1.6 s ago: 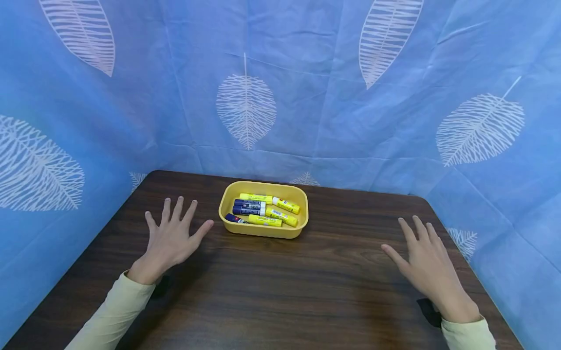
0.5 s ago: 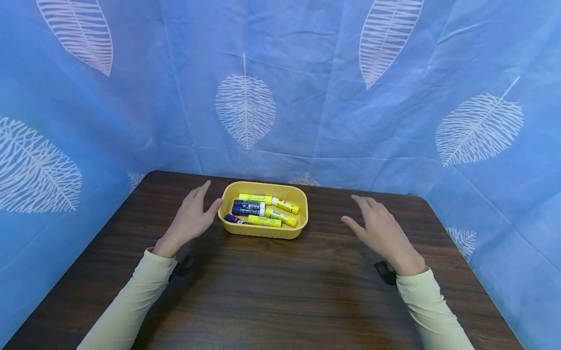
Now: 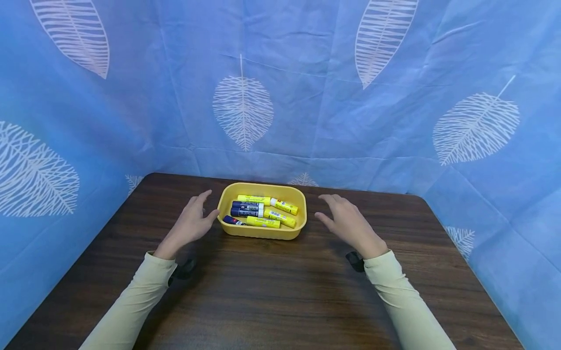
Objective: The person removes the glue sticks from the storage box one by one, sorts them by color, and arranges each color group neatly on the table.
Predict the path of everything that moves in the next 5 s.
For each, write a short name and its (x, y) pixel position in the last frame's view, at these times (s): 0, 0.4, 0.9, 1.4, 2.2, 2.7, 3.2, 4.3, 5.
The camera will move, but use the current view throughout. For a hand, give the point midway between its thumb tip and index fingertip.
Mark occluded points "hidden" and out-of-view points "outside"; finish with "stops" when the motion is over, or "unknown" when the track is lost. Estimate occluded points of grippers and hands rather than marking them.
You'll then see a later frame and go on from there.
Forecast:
yellow glue stick: (280, 218) (280, 218) (280, 218) (280, 218) (280, 218) (277, 215) (275, 207) (303, 186) (321, 205)
left hand: (220, 200) (222, 203) (226, 208) stops
right hand: (324, 206) (303, 208) (295, 212) (290, 215) (282, 217) (282, 218) (280, 210) (309, 189) (326, 202)

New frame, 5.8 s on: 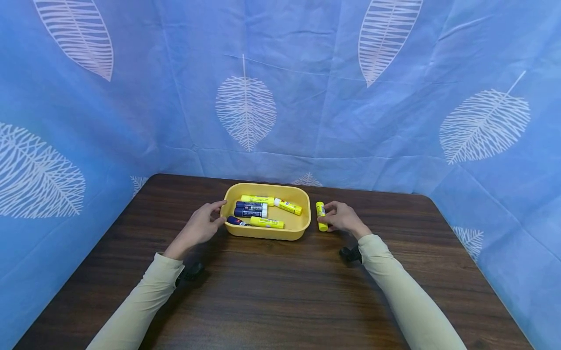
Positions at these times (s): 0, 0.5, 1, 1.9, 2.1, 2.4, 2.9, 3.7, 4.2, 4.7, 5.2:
right hand: (327, 213) (329, 214) (327, 213) (328, 212) (328, 212) (328, 211) (327, 212) (326, 193) (312, 192) (294, 208) (284, 218)

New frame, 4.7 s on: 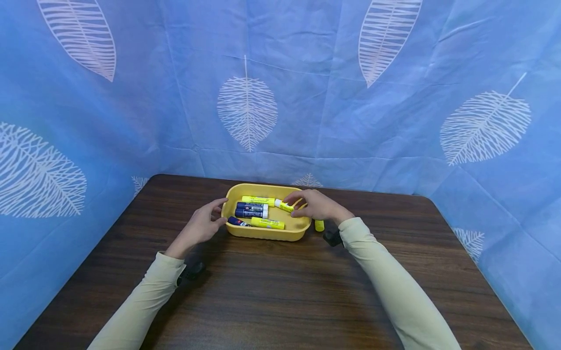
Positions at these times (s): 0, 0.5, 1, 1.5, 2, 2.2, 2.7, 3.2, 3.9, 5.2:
yellow glue stick: (268, 223) (268, 223) (268, 223) (267, 222) (268, 216) (271, 211) (284, 200) (307, 193) (334, 202) (336, 218)
right hand: (295, 209) (285, 219) (282, 224) (280, 224) (281, 217) (284, 212) (298, 203) (320, 199) (345, 206) (345, 222)

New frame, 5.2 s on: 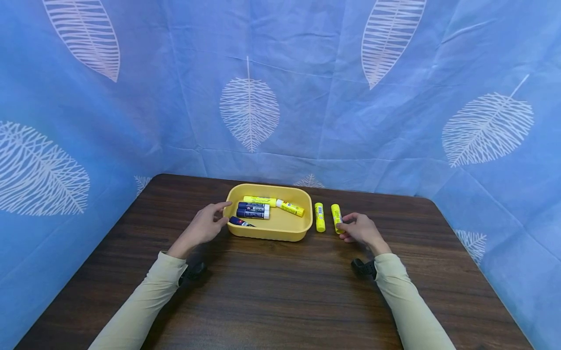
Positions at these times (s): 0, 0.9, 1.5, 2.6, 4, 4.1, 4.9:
right hand: (346, 223) (344, 222) (343, 222) (345, 218) (305, 197) (301, 199) (298, 210)

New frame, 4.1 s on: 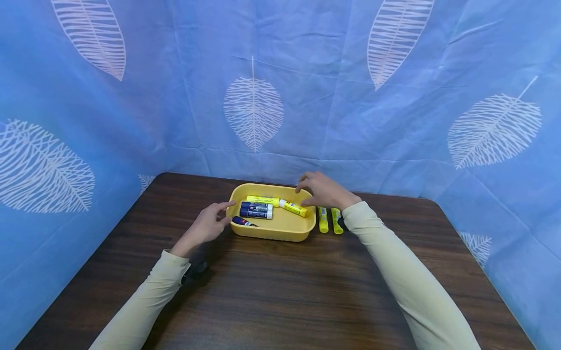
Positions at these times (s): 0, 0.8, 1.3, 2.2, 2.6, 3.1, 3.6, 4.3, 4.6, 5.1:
yellow glue stick with white end: (294, 207) (294, 207) (292, 207) (291, 199) (298, 195) (325, 187) (354, 188) (365, 202) (362, 207) (357, 220)
right hand: (305, 200) (301, 211) (304, 212) (303, 198) (312, 194) (338, 190) (366, 194) (376, 209) (373, 213) (370, 226)

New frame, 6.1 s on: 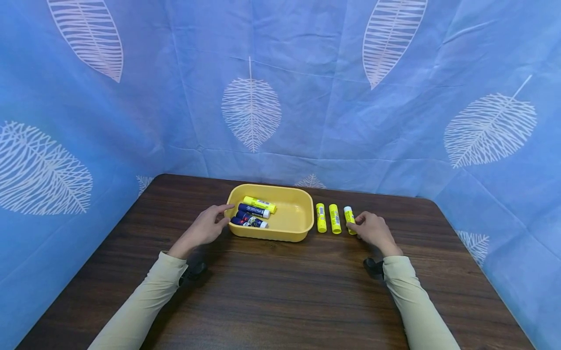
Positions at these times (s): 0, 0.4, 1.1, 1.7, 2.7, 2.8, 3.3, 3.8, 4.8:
right hand: (359, 225) (359, 224) (359, 225) (362, 216) (302, 187) (295, 188) (279, 198) (276, 203) (274, 205)

